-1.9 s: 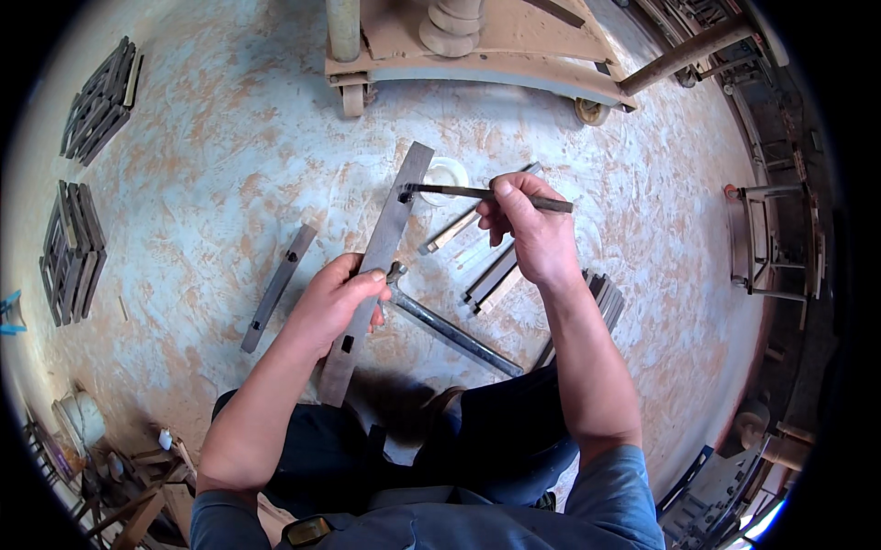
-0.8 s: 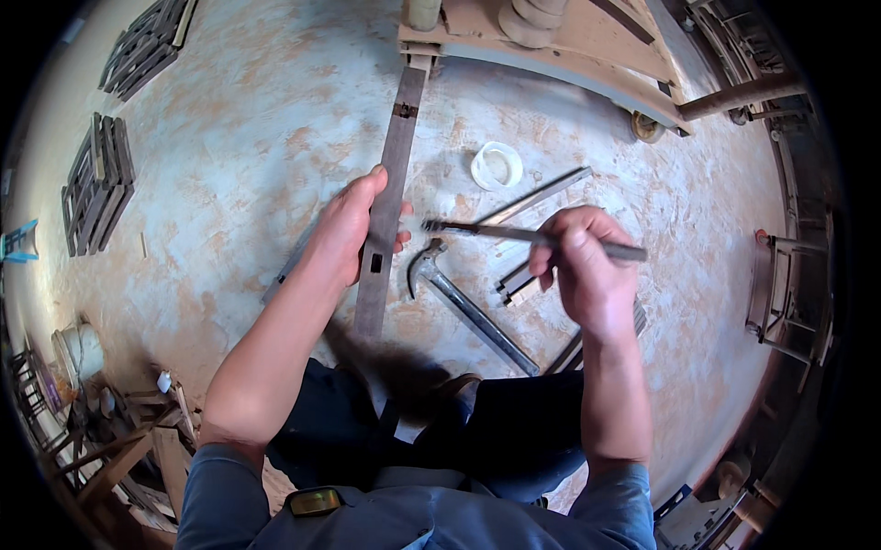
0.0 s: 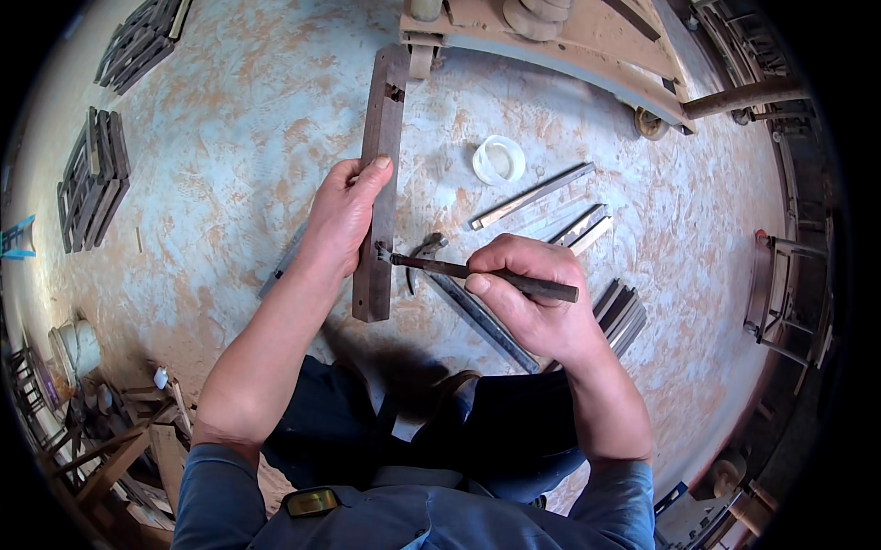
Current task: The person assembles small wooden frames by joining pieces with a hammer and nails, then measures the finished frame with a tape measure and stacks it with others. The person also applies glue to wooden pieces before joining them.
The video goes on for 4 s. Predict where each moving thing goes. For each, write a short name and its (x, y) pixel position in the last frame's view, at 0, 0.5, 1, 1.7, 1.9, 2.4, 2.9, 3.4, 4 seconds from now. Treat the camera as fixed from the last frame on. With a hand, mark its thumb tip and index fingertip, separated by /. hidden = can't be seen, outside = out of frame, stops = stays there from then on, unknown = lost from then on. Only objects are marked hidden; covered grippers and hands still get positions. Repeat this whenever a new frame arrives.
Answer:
dark wooden rail with two mortises: (379, 186) (378, 180) (379, 183) (356, 169) (356, 191) (350, 230) (342, 235) (345, 262) (332, 260)
thin dark glue brush: (478, 275) (471, 272) (480, 254) (568, 179) (551, 167) (519, 155) stops
left hand: (386, 156)/(385, 171) (385, 156)/(380, 161) (370, 149)/(388, 164) (340, 148)/(368, 159) (372, 195)/(370, 193) (360, 249)/(342, 238) (351, 249)/(333, 233) (347, 276)/(333, 267) (338, 274)/(324, 264)
right hand: (470, 286)/(476, 274) (459, 284)/(464, 271) (489, 248)/(479, 252) (578, 167)/(571, 179) (555, 163)/(549, 164) (518, 146)/(511, 151) (521, 145)/(513, 148) stops

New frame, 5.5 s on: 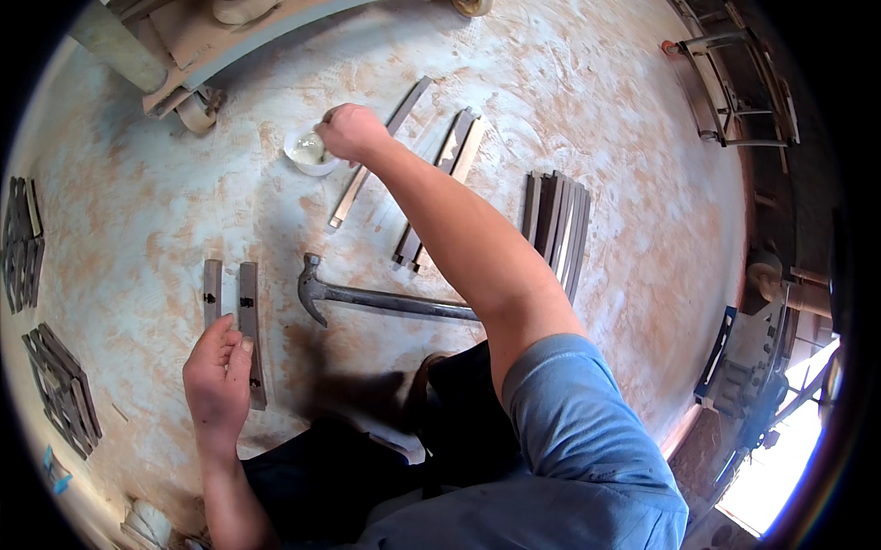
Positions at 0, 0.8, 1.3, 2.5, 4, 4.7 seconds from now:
curved wooden slat with tenons: (530, 227) (530, 227) (530, 227) (527, 247) (164, 336) (126, 343)
left hand: (241, 345)/(229, 321) (242, 346)/(229, 321) (243, 343)/(231, 317) (252, 317)/(245, 291) (199, 275)/(213, 262) (103, 325)/(129, 300)
right hand: (318, 126)/(324, 131) (327, 119)/(329, 126) (335, 113)/(331, 123) (516, 248)/(524, 245) (384, 167)/(395, 172) (366, 120)/(364, 127)

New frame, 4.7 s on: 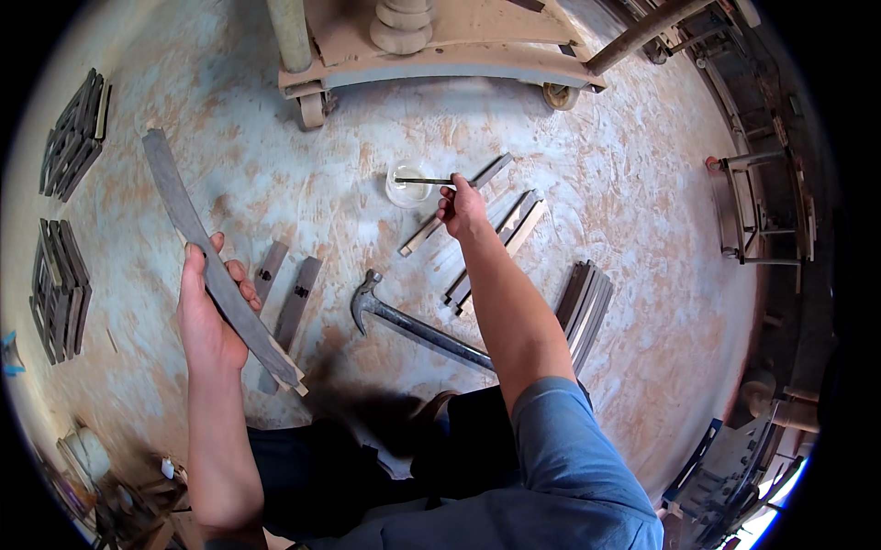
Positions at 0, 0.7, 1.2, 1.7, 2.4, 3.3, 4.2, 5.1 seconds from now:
thin dark glue brush: (434, 181) (444, 178) (481, 151) (432, 206) (452, 203) (416, 217) (405, 220) (463, 194)
curved wooden slat with tenons: (211, 271) (209, 237) (199, 230) (203, 225) (215, 218) (227, 213) (215, 213) (247, 230)
left hand: (190, 244)/(221, 236) (192, 229)/(203, 215) (204, 217)/(201, 206) (197, 210)/(202, 204) (206, 209)/(208, 198) (214, 200)/(228, 202) (206, 199)/(216, 201) (242, 251)/(235, 221)
right hand: (456, 173)/(450, 178) (464, 159)/(457, 174) (516, 143)/(500, 152) (446, 210)/(437, 203) (463, 211)/(456, 203) (425, 244)/(425, 231) (412, 245)/(414, 228) (468, 214)/(465, 204)

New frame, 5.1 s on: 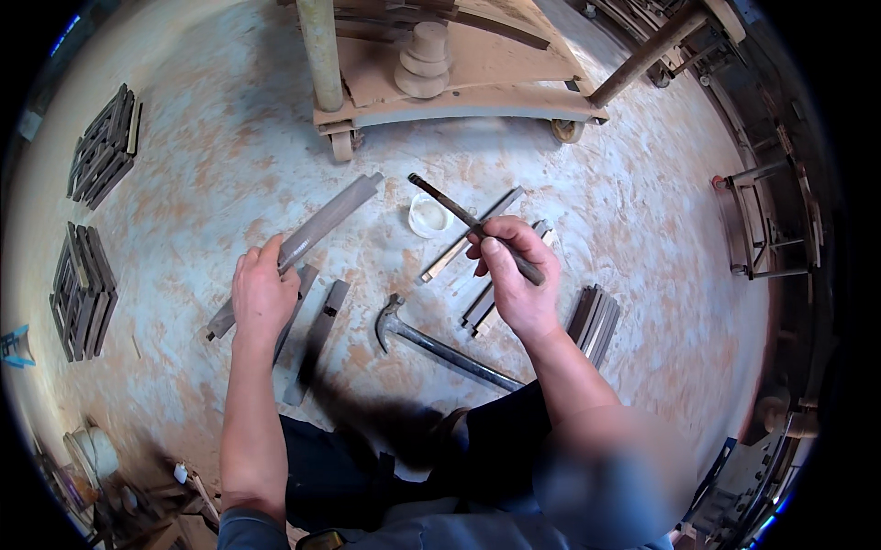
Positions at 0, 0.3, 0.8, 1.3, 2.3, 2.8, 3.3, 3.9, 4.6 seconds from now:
thin dark glue brush: (476, 227) (472, 238) (476, 248) (475, 249) (483, 208) (465, 216) (468, 214) (447, 223) (445, 227)
curved wooden slat with tenons: (292, 252) (303, 257) (299, 260) (309, 272) (321, 268) (320, 267) (319, 265) (268, 245) (242, 242)
left hand: (283, 270)/(277, 244) (298, 273)/(294, 246) (293, 272)/(290, 244) (313, 289)/(309, 256) (313, 284)/(319, 259) (313, 283)/(319, 260) (313, 280)/(320, 259) (252, 238)/(272, 234) (263, 236)/(257, 237)
right hand: (480, 243)/(478, 234) (470, 248)/(470, 240) (472, 242)/(470, 238) (473, 245)/(471, 237) (528, 195)/(501, 201) (494, 206)/(478, 209) (486, 208)/(472, 208) (470, 213)/(466, 218) (428, 351)/(443, 340)

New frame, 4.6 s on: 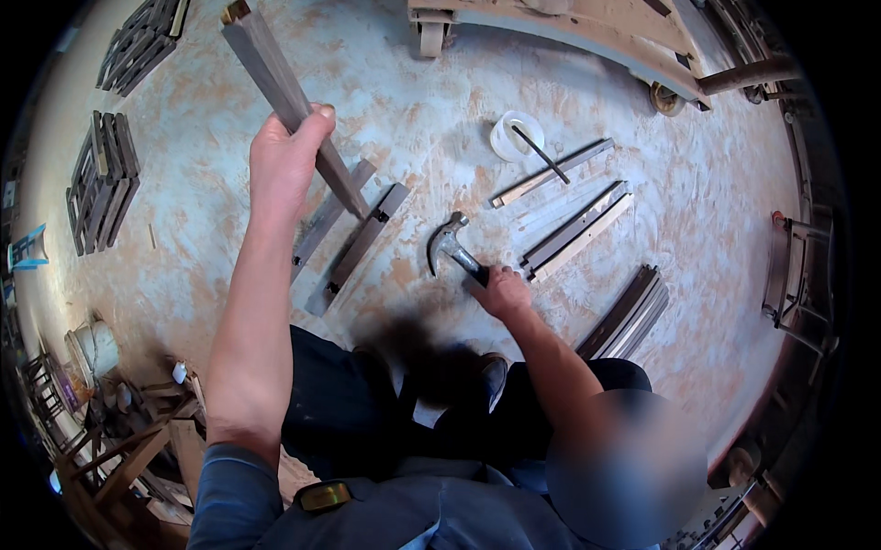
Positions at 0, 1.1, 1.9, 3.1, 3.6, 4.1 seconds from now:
curved wooden slat with tenons: (299, 117) (316, 169) (338, 188) hidden hidden hidden
claw hammer: (489, 279) (584, 226) (591, 215) (544, 302) (522, 298) (516, 285)
left hand: (329, 111)/(319, 113) (335, 167)/(331, 157) (364, 200)/(355, 179) (371, 221)/(376, 204) stops
right hand: (477, 284)/(494, 275) (544, 214)/(542, 223) (534, 227)/(539, 213) (490, 304)/(528, 267) (481, 312)/(520, 264) (480, 299)/(517, 264)

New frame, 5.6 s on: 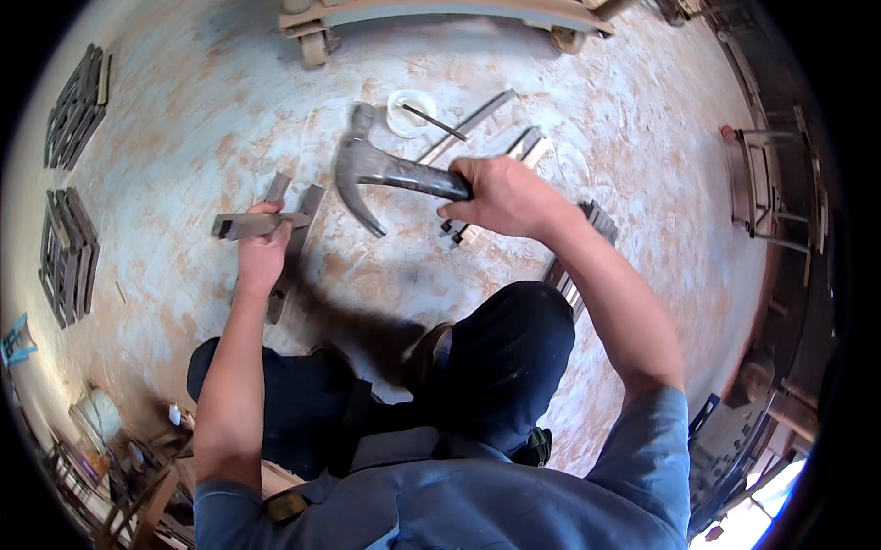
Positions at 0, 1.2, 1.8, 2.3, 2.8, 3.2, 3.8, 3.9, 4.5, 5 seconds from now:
thin dark glue brush: (434, 121) (434, 121) (434, 121) (434, 121) (434, 121) (428, 109) (437, 107) (440, 111) (468, 98) (484, 93)
claw hammer: (440, 183) (451, 299) stops
curved wooden slat with tenons: hidden (564, 265) (562, 263) (543, 206) (352, 217) (344, 238) (352, 242) (355, 242) (347, 234) (356, 220)
left hand: (285, 224)/(276, 207) (291, 272)/(277, 250) (327, 264)/(312, 238) (394, 249)/(400, 217) (365, 230)/(366, 227) (343, 240)/(356, 253) (344, 235)/(359, 259) (346, 237)/(360, 255) (349, 236)/(354, 243) (355, 218)/(361, 230)
right hand: (443, 210)/(466, 196) (553, 279)/(566, 277) (556, 278)/(562, 278) (528, 233)/(524, 221) (444, 180)/(446, 188) (443, 109)/(445, 109) (448, 90)/(446, 103) (456, 88)/(450, 106) (507, 84)/(488, 96) (534, 74)/(507, 89)

